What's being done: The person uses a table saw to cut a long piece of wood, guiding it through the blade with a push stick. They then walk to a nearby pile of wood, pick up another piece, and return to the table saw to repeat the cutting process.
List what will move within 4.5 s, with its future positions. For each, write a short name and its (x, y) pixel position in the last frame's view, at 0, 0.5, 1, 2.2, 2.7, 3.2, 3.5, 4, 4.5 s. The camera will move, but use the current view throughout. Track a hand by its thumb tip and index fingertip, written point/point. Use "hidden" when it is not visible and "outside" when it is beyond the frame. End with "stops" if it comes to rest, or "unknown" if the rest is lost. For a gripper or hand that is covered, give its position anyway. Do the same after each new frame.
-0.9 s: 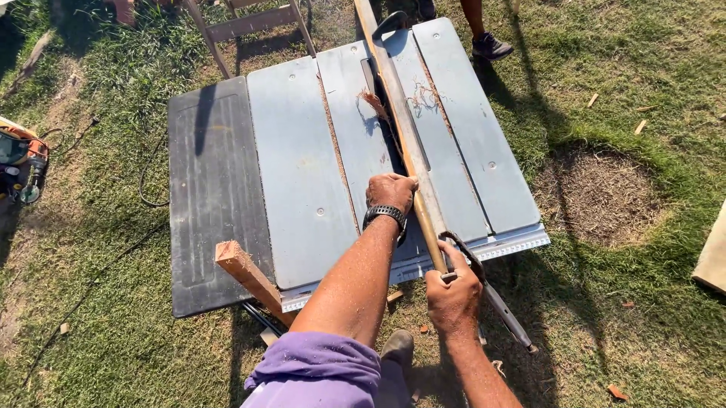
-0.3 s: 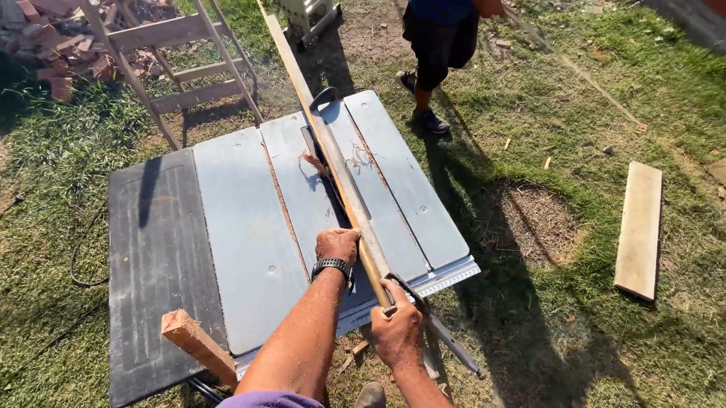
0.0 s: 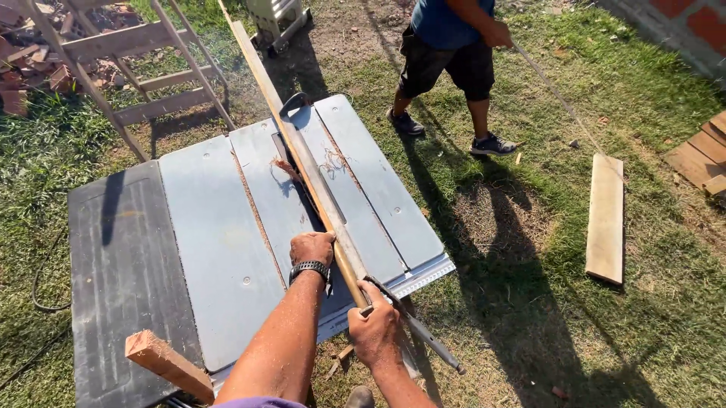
wooden-handled hammer (push stick): (352, 280) (355, 274) (380, 240) (363, 285) (350, 282) (348, 281) (346, 279) (343, 270) (341, 264)
long thin wood strip: (280, 122) (287, 111) (285, 137) (293, 151) (292, 155) (290, 156) (290, 158) (289, 161) (287, 164)
left hand: (332, 240)/(331, 242) (333, 232)/(325, 236) (329, 239)/(324, 243) (334, 237)/(330, 239) (333, 237)/(329, 240) (332, 235)/(326, 237) (330, 236)/(328, 238) (316, 254)/(323, 263) outside
right hand: (362, 314)/(357, 286) (367, 299)/(362, 278) (388, 281)/(383, 252) (374, 321)/(371, 296) (361, 316)/(357, 291) (358, 315)/(355, 289) (357, 314)/(354, 287) (356, 303)/(354, 279) (353, 292)/(350, 272)

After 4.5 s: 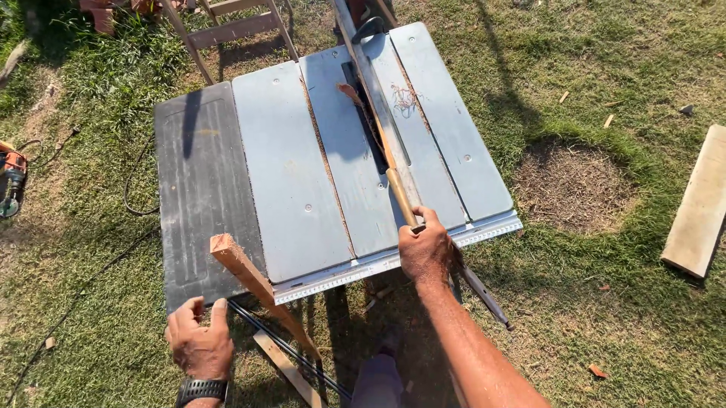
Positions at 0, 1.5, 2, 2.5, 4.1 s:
wooden-handled hammer (push stick): (403, 201) (397, 186) (396, 182) (380, 200) (295, 212)
left hand: (226, 299)/(209, 299) (248, 287)/(196, 273) (249, 287)/(197, 273) (249, 287)/(197, 273) (224, 290)/(197, 265)
right hand: (412, 230)/(411, 210) (406, 209)/(406, 197) (404, 207)/(404, 195) (395, 235)/(392, 217) (291, 245)/(306, 220)

